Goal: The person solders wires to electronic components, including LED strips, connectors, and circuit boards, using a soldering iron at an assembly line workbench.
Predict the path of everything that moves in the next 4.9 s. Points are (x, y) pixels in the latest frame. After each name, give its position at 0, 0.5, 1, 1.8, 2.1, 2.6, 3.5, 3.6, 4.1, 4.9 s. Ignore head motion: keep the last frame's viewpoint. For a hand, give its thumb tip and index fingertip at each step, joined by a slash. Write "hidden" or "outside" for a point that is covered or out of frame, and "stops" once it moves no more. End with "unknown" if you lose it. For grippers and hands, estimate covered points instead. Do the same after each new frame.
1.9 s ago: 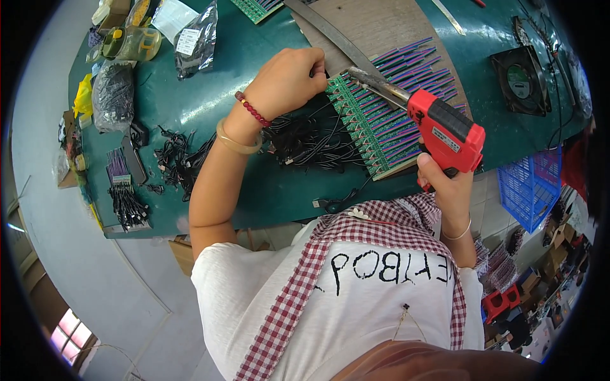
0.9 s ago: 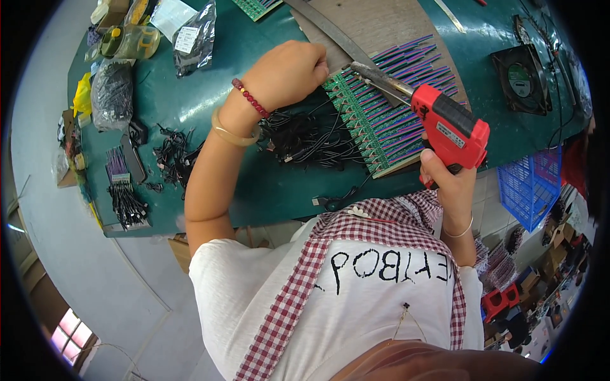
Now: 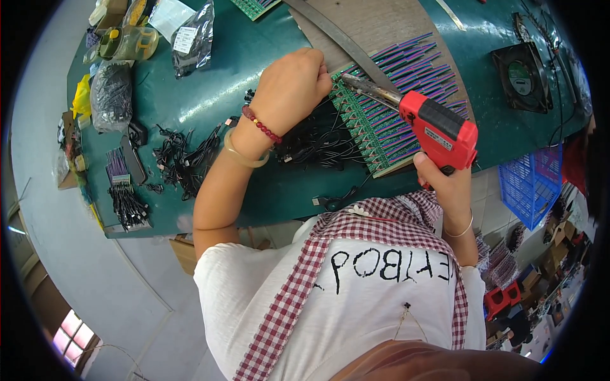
red soldering gun: (437, 128) (436, 129) (443, 128) (452, 128) (454, 129) (458, 130) (524, 167) (538, 180) (569, 150) (547, 77)
left hand: (322, 73)/(315, 72) (322, 72)/(314, 71) (322, 72)/(314, 71) (320, 71)/(313, 69) (319, 71)/(313, 70) (319, 71)/(313, 70) (317, 82)/(311, 84) (314, 81)/(312, 82) (301, 79)/(297, 83) (317, 72)/(313, 80)
right hand: (415, 159)/(421, 139) (416, 157)/(422, 141) (420, 156)/(424, 151) (427, 157)/(429, 140) unknown

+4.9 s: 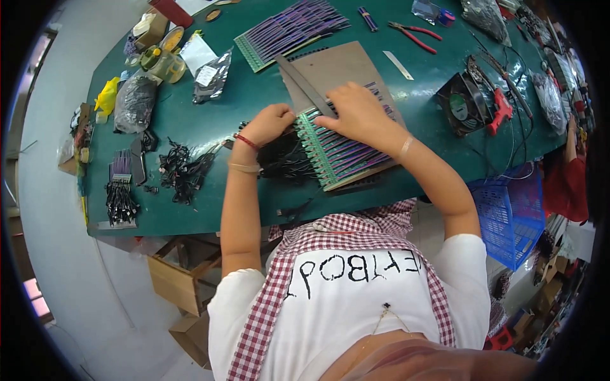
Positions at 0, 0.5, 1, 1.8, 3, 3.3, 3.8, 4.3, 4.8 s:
long flat metal bar: (305, 86) (316, 72) (310, 71) (310, 71) (310, 71) (310, 71) (312, 66) (305, 78) (309, 89)
green circuit panel with purple strips and black cables: (326, 148) (323, 149) (327, 153) (330, 149) (116, 196) (115, 189) (119, 181) stops
green circuit panel with purple strips: hidden hidden hidden hidden (357, 138) (339, 144) (336, 141) (333, 139) (328, 138)
left hand: (293, 116)/(291, 123) (302, 112)/(297, 117) (305, 112)/(293, 105) (315, 111)/(294, 104) (117, 187)/(111, 185) (130, 165)/(121, 162) (343, 183)/(340, 140) unknown
right hand: (327, 115)/(340, 102) (330, 105)/(327, 84) (326, 127)/(331, 100) (321, 128)/(330, 104) (333, 136)/(324, 113) (315, 143)/(308, 117) (343, 76)/(344, 63) (322, 100)/(330, 89) (521, 155)/(521, 151)

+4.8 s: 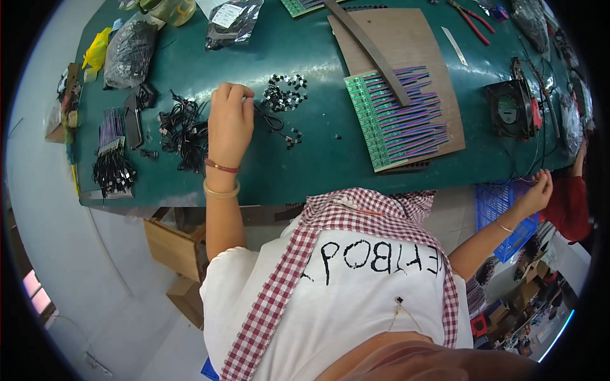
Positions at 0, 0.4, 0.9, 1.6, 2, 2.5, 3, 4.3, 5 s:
red soldering gun: (536, 114) (536, 114) (535, 119) (542, 205) (494, 159) (455, 120) (449, 93) (429, 99) (425, 87)
coiled black USB cable: (268, 117) (266, 119) (239, 132) stops
tiny black connector: (337, 136) (337, 136) (338, 134) (387, 147) (421, 157) (406, 152) (345, 89) hidden (346, 87)
left hand: (248, 104)/(252, 96) (251, 122)/(259, 108) (337, 141)/(334, 130) (395, 156)/(402, 152) (414, 155)/(417, 150) (396, 154)/(396, 150) (341, 88)/(339, 95) unknown
right hand: (544, 173)/(544, 168) (523, 135)/(527, 143) (533, 127)/(527, 132) (511, 197)/(522, 166) (427, 159)/(439, 143) (409, 155)/(416, 145) (435, 149)/(427, 132) (416, 158)/(415, 158) (421, 153)/(419, 156)

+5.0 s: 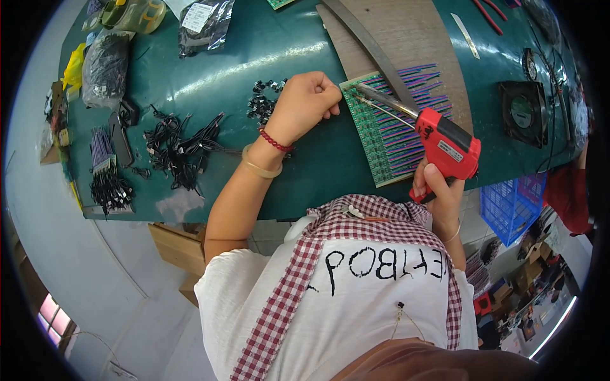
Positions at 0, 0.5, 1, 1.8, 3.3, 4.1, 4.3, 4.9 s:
red soldering gun: (446, 143) (449, 140) (456, 147) (475, 151) (505, 147) (512, 154) (514, 157) (474, 131)
dark smartphone: (121, 141) (121, 141) (121, 141) (121, 141) (122, 122) (121, 140) stops
tiny black connector: hidden hidden hidden hidden hidden hidden (270, 84) (402, 150)
right hand: (427, 166)/(425, 168) (430, 162)/(425, 148) (433, 168)/(428, 153) (455, 169)/(447, 146) (490, 161)/(478, 138) unknown

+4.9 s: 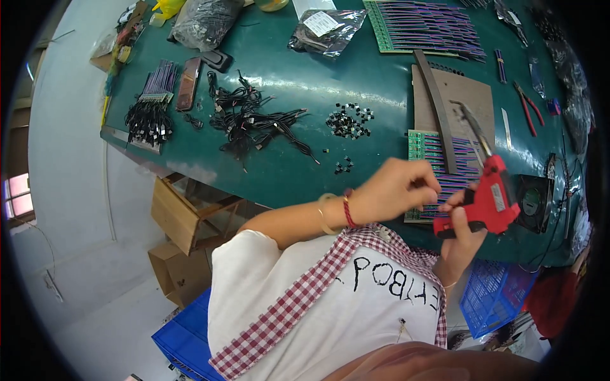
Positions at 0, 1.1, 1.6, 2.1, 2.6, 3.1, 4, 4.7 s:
red soldering gun: (493, 195) (471, 215) (464, 213) (462, 213) (465, 214) (470, 219) (482, 223) (477, 197)
tiny black connector: (438, 193) (408, 143) stops
left hand: (432, 194)/(431, 188) (398, 144)/(395, 148) stops
right hand: (464, 207)/(478, 185) (451, 225)/(449, 210) (442, 223)/(444, 212) (439, 224)/(439, 222) (441, 226)/(443, 216) (445, 229)/(446, 217) (459, 232)/(460, 215) (456, 211)/(448, 213)

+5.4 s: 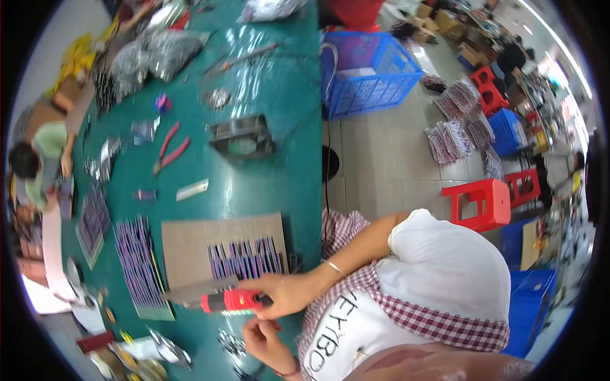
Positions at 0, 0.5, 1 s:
red soldering gun: (234, 301) (264, 236) (273, 243)
left hand: (262, 319)/(266, 322) (241, 308)/(246, 311) (242, 301)/(247, 305)
right hand: (260, 315)/(237, 298) (279, 255)/(270, 253) (286, 260)/(281, 257)

